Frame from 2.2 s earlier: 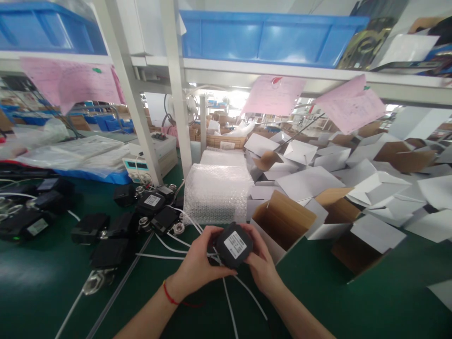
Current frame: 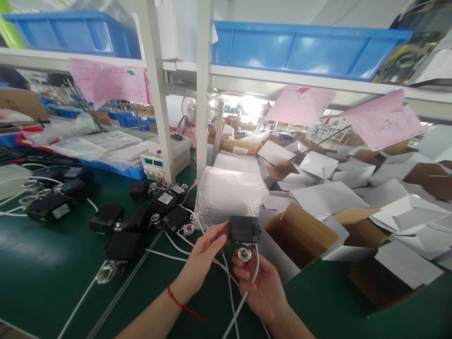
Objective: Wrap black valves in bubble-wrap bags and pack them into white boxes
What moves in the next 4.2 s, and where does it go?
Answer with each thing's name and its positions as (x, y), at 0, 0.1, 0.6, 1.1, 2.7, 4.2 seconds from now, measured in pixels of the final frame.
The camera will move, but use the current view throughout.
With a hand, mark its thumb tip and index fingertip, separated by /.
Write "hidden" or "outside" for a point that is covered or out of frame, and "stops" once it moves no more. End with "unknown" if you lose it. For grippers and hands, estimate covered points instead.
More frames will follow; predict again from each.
black valve with white cable: (244, 234) (241, 234) (231, 250) (219, 247) (218, 246) (257, 231)
clear bubble-wrap bag: (230, 197) (230, 197) (230, 197) (230, 197) (230, 197) (235, 249)
left hand: (228, 235)/(231, 224) (224, 231)/(228, 225) (240, 279)/(231, 233) (221, 234)/(219, 228) unknown
right hand: (253, 250)/(241, 253) (251, 249)/(239, 255) (257, 247)/(253, 265) (237, 260)/(236, 277) (240, 260)/(237, 270) (268, 249)/(256, 239)

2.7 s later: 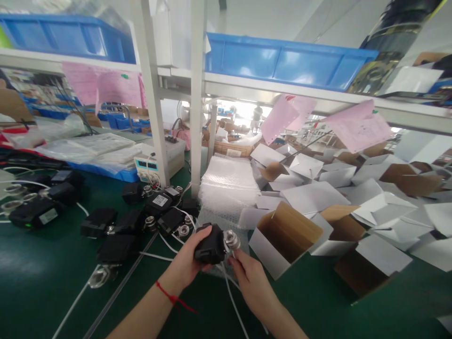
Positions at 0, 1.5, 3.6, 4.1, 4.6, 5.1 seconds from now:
black valve with white cable: (213, 245) (249, 229) (232, 257) (230, 257) (228, 258) (231, 264)
clear bubble-wrap bag: (223, 241) (226, 245) (247, 266) (255, 268) (251, 269) (256, 284)
right hand: (233, 257)/(231, 267) (259, 244)/(248, 236) (241, 269)/(240, 263) unknown

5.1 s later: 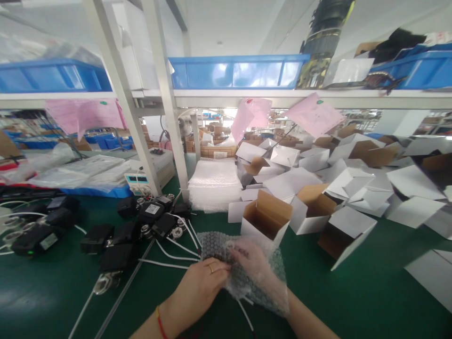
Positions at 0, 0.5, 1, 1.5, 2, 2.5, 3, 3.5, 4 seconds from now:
black valve with white cable: (220, 253) (224, 251) (233, 261) (224, 262) (244, 259) (272, 214) (263, 239) (263, 240) (262, 243)
clear bubble-wrap bag: (242, 266) (241, 252) (244, 267) (240, 247) (244, 255) (272, 211) (262, 236) (262, 236) (262, 240)
open white cardboard box: (265, 220) (265, 220) (265, 220) (265, 220) (265, 220) (263, 230) (266, 247) (261, 245) (261, 245)
left hand: (218, 274)/(231, 279) (228, 263)/(227, 276) (230, 281)/(233, 242) (234, 257)/(227, 245) (228, 239)/(232, 238) (257, 234)/(262, 232) (250, 258)/(253, 261) (252, 240)/(257, 242) (251, 252)/(253, 254)
right hand: (234, 249)/(226, 249) (246, 273)/(238, 268) (241, 263)/(247, 275) (246, 264)/(234, 247) (236, 278)/(240, 247) (282, 223)/(279, 200) (267, 254)/(258, 232) (275, 250)/(269, 243) (273, 238)/(276, 251)

